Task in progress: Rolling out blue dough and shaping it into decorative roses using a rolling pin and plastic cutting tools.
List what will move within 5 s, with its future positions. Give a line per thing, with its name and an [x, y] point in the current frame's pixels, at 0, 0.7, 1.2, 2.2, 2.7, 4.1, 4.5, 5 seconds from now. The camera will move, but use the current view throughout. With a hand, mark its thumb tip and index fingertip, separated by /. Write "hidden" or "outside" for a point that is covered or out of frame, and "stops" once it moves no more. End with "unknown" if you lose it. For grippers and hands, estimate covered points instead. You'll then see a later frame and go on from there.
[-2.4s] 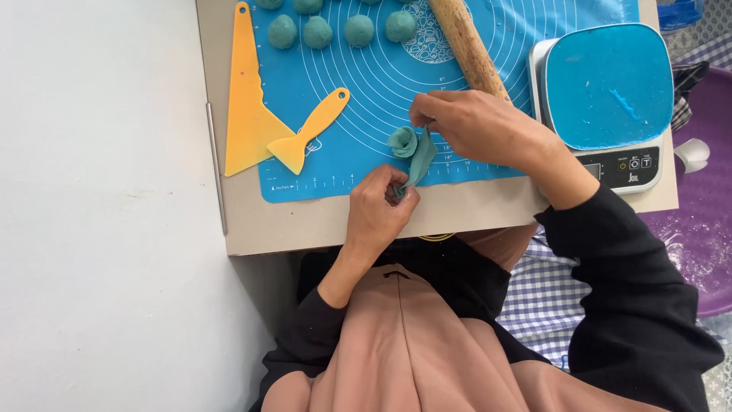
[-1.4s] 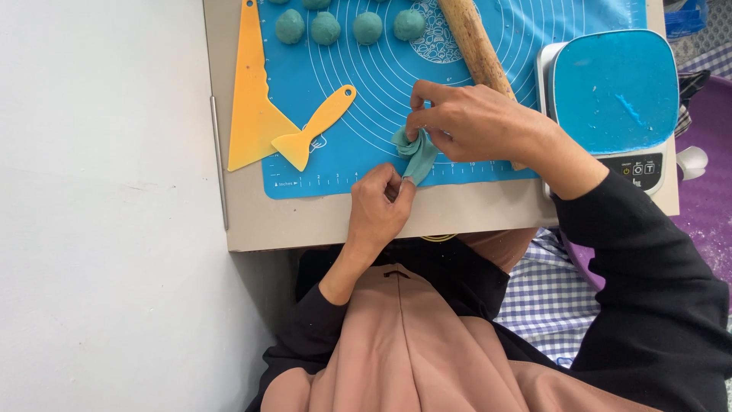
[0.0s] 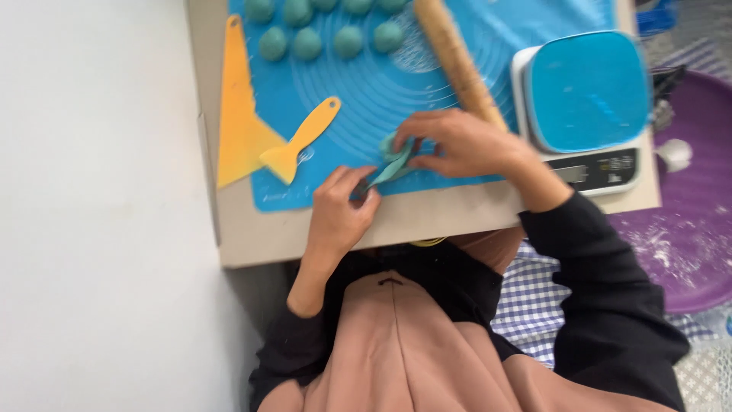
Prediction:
blue dough rose: [392, 148] [403, 143] [407, 154] [388, 164] [392, 162] [403, 158] [404, 163] [402, 165]
left hand: [373, 191]/[377, 174] [392, 189]/[389, 170] [370, 187]/[377, 172] [366, 157]/[376, 149] [370, 160]/[379, 148] [394, 151]/[399, 140] [400, 162]/[405, 145] [390, 167]/[385, 153]
right hand: [416, 163]/[401, 145] [417, 164]/[411, 145] [421, 177]/[415, 159] [406, 190]/[397, 168] [402, 156]/[396, 139] [419, 141]/[402, 105] [421, 149]/[402, 111] [424, 153]/[409, 106]

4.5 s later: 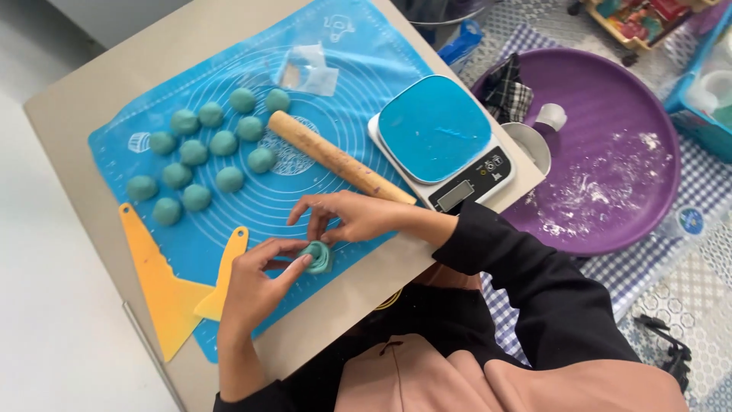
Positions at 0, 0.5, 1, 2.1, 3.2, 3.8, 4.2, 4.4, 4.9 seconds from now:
left hand: [310, 261]/[308, 244] [308, 267]/[298, 257] [305, 266]/[297, 257] [309, 269]/[302, 256] stops
right hand: [325, 239]/[291, 221] [328, 242]/[292, 216] [317, 261]/[297, 231] [322, 254]/[311, 249] [331, 266]/[341, 267] [324, 256]/[335, 252] [327, 251]/[333, 246] [316, 259]/[312, 232] [319, 260]/[303, 239]

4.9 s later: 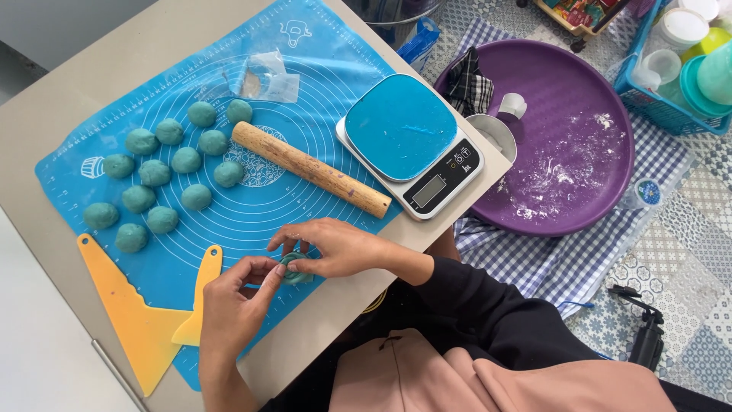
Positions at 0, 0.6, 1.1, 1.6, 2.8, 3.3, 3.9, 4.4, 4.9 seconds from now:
left hand: [284, 272]/[279, 267] [285, 273]/[278, 267] [289, 276]/[282, 267] [279, 268]/[273, 266] [285, 280]/[291, 283] [289, 279]/[290, 285] [274, 250]/[268, 241] [288, 260]/[283, 246] [287, 264]/[285, 250]
right hand: [293, 269]/[275, 250] [301, 264]/[276, 244] [304, 264]/[269, 247] [294, 261]/[264, 235] [304, 260]/[291, 227] [308, 262]/[291, 234] [300, 249]/[296, 236] [299, 261]/[299, 251] [300, 263]/[300, 253]

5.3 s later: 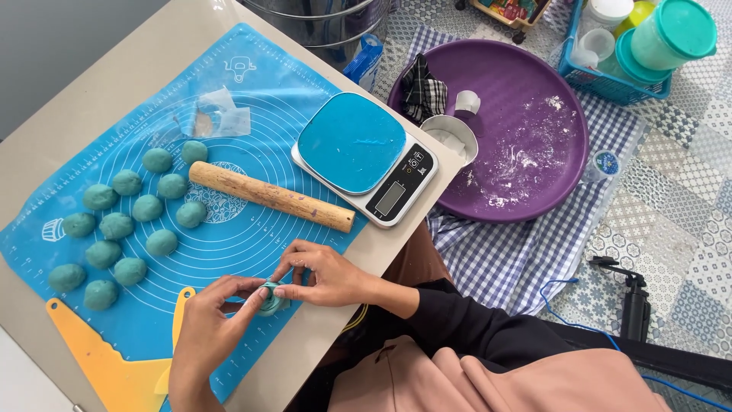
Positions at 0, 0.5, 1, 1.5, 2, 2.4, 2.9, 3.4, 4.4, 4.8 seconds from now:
blue dough rose: [271, 299] [273, 294] [276, 293] [281, 291] [280, 283] [282, 278] [288, 257] [287, 255] [281, 261] [283, 262]
small yellow plastic scraper with handle: [180, 315] [180, 315] [180, 315] [180, 315] [180, 315] [180, 315] [146, 342] [162, 321] [240, 309] [240, 309]
left hand: [267, 294]/[264, 282] [268, 290]/[263, 273] [272, 287]/[271, 276] [281, 277]/[279, 275] [214, 261]/[228, 270] [180, 308]/[182, 306] [214, 306]/[200, 310] [205, 280]/[196, 281] [250, 263]/[263, 263] [267, 255]/[264, 240]
right hand: [277, 295]/[277, 284] [281, 288]/[298, 286] [284, 281]/[293, 280] [292, 276]/[295, 274] [289, 303]/[273, 259] [289, 295]/[260, 258] [301, 269]/[259, 217] [295, 273]/[273, 206] [309, 261]/[291, 202] [294, 256]/[295, 189]

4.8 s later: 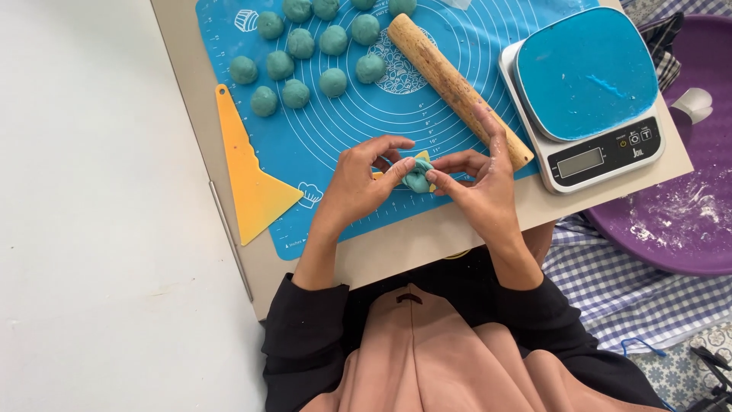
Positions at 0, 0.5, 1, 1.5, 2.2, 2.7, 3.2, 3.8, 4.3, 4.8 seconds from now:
blue dough rose: [419, 175] [423, 177] [414, 182] [405, 175] stops
left hand: [413, 160]/[415, 142] [414, 168]/[421, 157] [414, 168]/[417, 163] [392, 154]/[394, 158] [381, 167]/[384, 167] [380, 171]/[374, 187] [390, 188]/[385, 182] [381, 180]/[381, 177] stops
right hand: [430, 175]/[478, 105] [440, 167]/[477, 106] [426, 165]/[465, 98] [419, 159]/[454, 95] [419, 168]/[450, 104] [421, 167]/[450, 105] [417, 173]/[443, 112] [413, 195]/[409, 182] [414, 188]/[408, 185] [412, 183]/[404, 184]

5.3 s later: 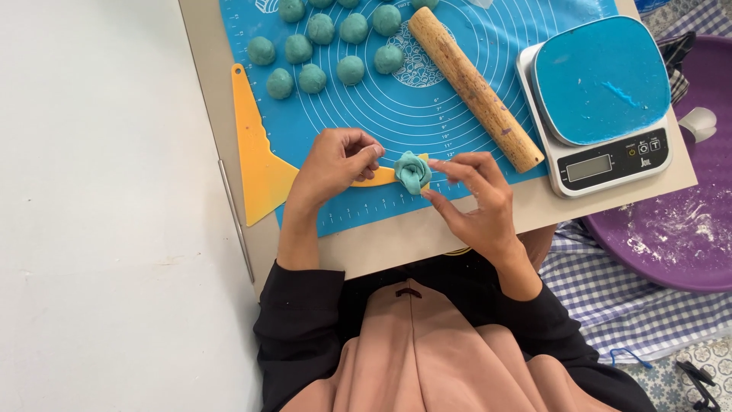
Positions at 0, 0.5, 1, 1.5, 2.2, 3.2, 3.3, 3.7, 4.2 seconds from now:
blue dough rose: [413, 172] [411, 174] [414, 176] [406, 175] [456, 106] outside outside outside outside
small yellow plastic scraper with handle: [383, 176] [377, 178] [381, 189] [372, 202] [386, 184] [405, 177] [407, 177] [410, 169] [403, 171]
left hand: [378, 151]/[381, 155] [383, 176]/[381, 163] [392, 195]/[385, 178] [391, 210]/[380, 190] [389, 203]/[378, 188] [392, 200]/[379, 184] [393, 200]/[378, 181] [395, 189]/[383, 171] [394, 191]/[383, 173]
right hand: [426, 189]/[430, 163] [403, 192]/[423, 124] [400, 193]/[435, 109] [390, 190]/[431, 116] [441, 134]/[485, 17] [552, 8]/outside [552, 6]/outside outside outside

